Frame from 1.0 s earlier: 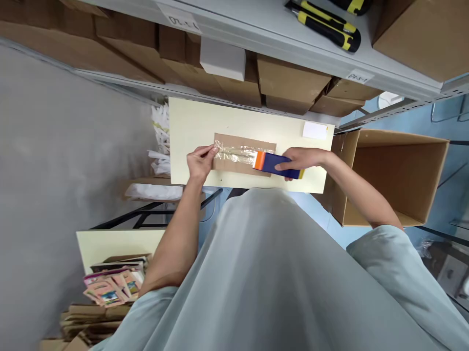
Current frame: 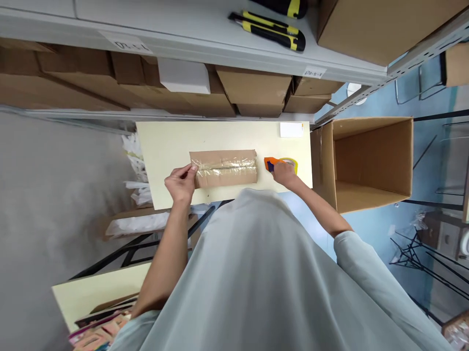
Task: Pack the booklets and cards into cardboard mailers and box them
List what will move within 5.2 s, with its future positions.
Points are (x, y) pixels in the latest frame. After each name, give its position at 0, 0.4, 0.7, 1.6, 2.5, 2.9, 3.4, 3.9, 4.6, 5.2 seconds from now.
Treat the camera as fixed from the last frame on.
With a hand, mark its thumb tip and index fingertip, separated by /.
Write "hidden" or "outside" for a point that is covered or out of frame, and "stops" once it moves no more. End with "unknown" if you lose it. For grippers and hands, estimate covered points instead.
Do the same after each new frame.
small brown cardboard mailer box: (224, 168) (208, 168) (166, 179) (203, 169) (211, 153) (224, 154) (226, 155) (202, 156) (204, 153) (204, 153)
orange and blue tape dispenser: (280, 166) (263, 151) (186, 9) outside outside outside outside outside (142, 35) (219, 166)
left hand: (195, 166)/(194, 166) (184, 154)/(177, 142) (186, 76)/(171, 19) (179, 174)/(177, 168) (180, 170)/(180, 163) (192, 181)/(194, 170) (190, 178)/(197, 169) (131, 126)/(139, 109) (128, 144)/(131, 126) (197, 190)/(196, 180)
right hand: (271, 174)/(271, 171) (258, 155)/(264, 153) (176, 35)/(187, 28) (230, 163)/(245, 149) (242, 165)/(246, 161) (252, 176)/(249, 171) (248, 176)/(244, 172) (198, 93)/(193, 73) (110, 51)/(150, 53) (205, 184)/(214, 174)

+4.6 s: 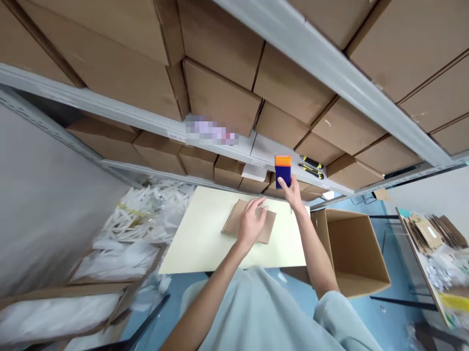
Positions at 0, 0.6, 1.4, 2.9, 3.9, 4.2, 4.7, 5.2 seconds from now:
small brown cardboard mailer box: (243, 220) (243, 220) (243, 220) (243, 220) (249, 214) (250, 217) (254, 215) (258, 216)
orange and blue tape dispenser: (283, 172) (286, 224) (315, 250) (285, 236) (285, 241) (271, 252) (288, 248) (288, 215)
left hand: (265, 205)/(267, 198) (280, 236)/(278, 230) (312, 260)/(316, 259) (252, 244)/(252, 243) (264, 225)/(256, 224) (255, 238)/(246, 233) (261, 231)/(246, 225) (267, 231)/(254, 222)
right hand: (279, 176)/(279, 175) (284, 233)/(278, 230) (318, 261)/(312, 256) (285, 246)/(287, 239) (281, 251)/(284, 246) (272, 262)/(273, 255) (288, 258)/(289, 251) (289, 222)/(290, 218)

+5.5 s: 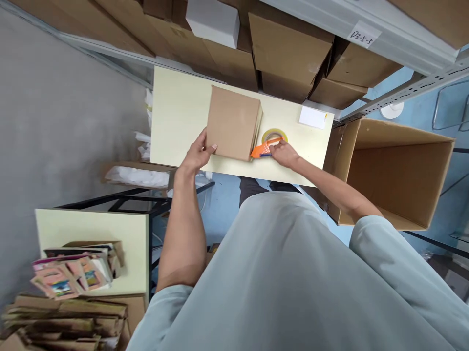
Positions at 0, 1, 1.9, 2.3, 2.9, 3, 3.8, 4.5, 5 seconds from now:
small brown cardboard mailer box: (234, 124) (241, 136) (224, 143) (226, 143) (225, 146) (222, 150) (224, 151) (215, 145) (176, 135)
orange and blue tape dispenser: (269, 145) (300, 148) (263, 173) (297, 166) (271, 163) (266, 166) (279, 166) (280, 144) (266, 116)
left hand: (219, 145)/(212, 126) (221, 133)/(211, 123) (262, 156)/(263, 154) (262, 156)/(263, 155) (243, 186)/(254, 180) (241, 186)/(252, 176) (253, 150)/(255, 138) (252, 160)/(255, 161) (229, 154)/(234, 148)
right hand: (275, 151)/(271, 149) (298, 157)/(301, 153) (261, 180)/(258, 178) (300, 173)/(296, 169) (279, 168)/(272, 163) (274, 172)/(266, 166) (287, 168)/(279, 165) (275, 152)/(279, 146) (257, 113)/(270, 116)

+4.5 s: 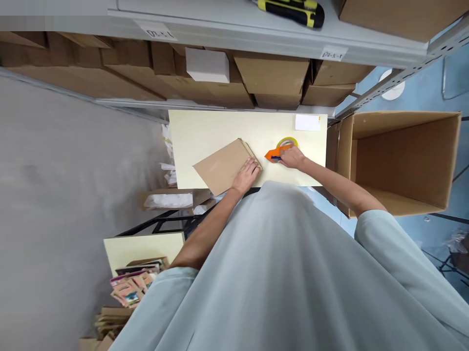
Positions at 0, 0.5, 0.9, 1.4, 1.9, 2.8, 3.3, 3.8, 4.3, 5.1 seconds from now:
small brown cardboard mailer box: (226, 166) (195, 166) (156, 183) (166, 169) (209, 161) (205, 163) (207, 164) (235, 156) (239, 159) (253, 151)
orange and blue tape dispenser: (281, 151) (263, 132) outside outside hidden hidden outside stops
left hand: (258, 172)/(261, 171) (238, 172)/(242, 166) (153, 33)/outside (202, 133)/(205, 116) (232, 169)/(234, 158) (234, 170)/(235, 158) (231, 133)/(226, 143) (218, 152)/(225, 152) (225, 156)/(233, 153) (239, 140)/(229, 124)
right hand: (278, 161)/(281, 155) (255, 135)/(267, 134) outside (182, 17)/outside (251, 179)/(253, 176) (241, 163)/(239, 161) (246, 170)/(235, 169) (250, 152)/(261, 146) (250, 157)/(252, 156) (273, 165)/(271, 170)

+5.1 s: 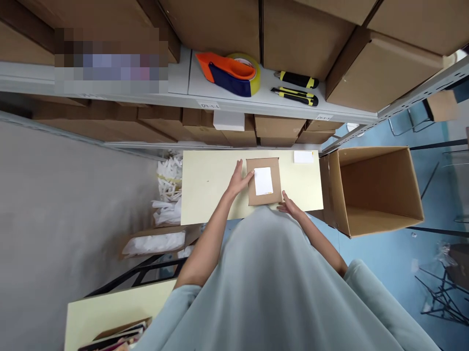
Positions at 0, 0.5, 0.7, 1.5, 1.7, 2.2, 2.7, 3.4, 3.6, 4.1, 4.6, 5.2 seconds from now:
small brown cardboard mailer box: (264, 181) (268, 175) (267, 175) (269, 180) (270, 179) (276, 176) stops
white label sheet: (303, 157) (303, 157) (303, 157) (303, 157) (303, 157) (303, 157) (303, 157) (314, 154) (317, 155) (320, 158) (318, 158) (319, 162)
left hand: (254, 173)/(243, 161) (248, 170)/(248, 172) (246, 177)/(248, 187) unknown
right hand: (282, 192)/(278, 197) (287, 181)/(287, 175) (286, 182)/(289, 172) (285, 170)/(284, 175) (295, 165)/(293, 167) (309, 160)/(308, 159) (309, 161)/(308, 160) (320, 151)/(318, 153) (328, 152)/(325, 153) (335, 159)/(330, 161) (330, 156)/(327, 157) (329, 163)/(324, 165)

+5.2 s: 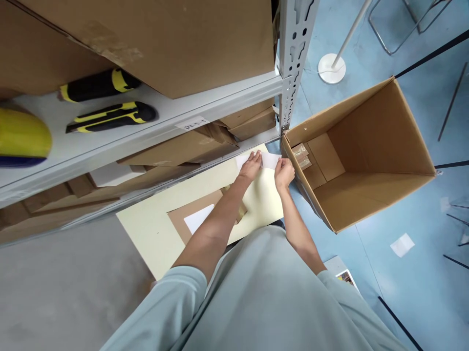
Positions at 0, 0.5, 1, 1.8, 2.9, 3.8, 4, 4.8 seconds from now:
white label sheet: (270, 160) (268, 156) (282, 156) (181, 265) outside outside outside outside
right hand: (282, 157)/(280, 160) (279, 148)/(278, 151) (290, 155)/(287, 156) (196, 243)/(202, 225) outside outside outside outside

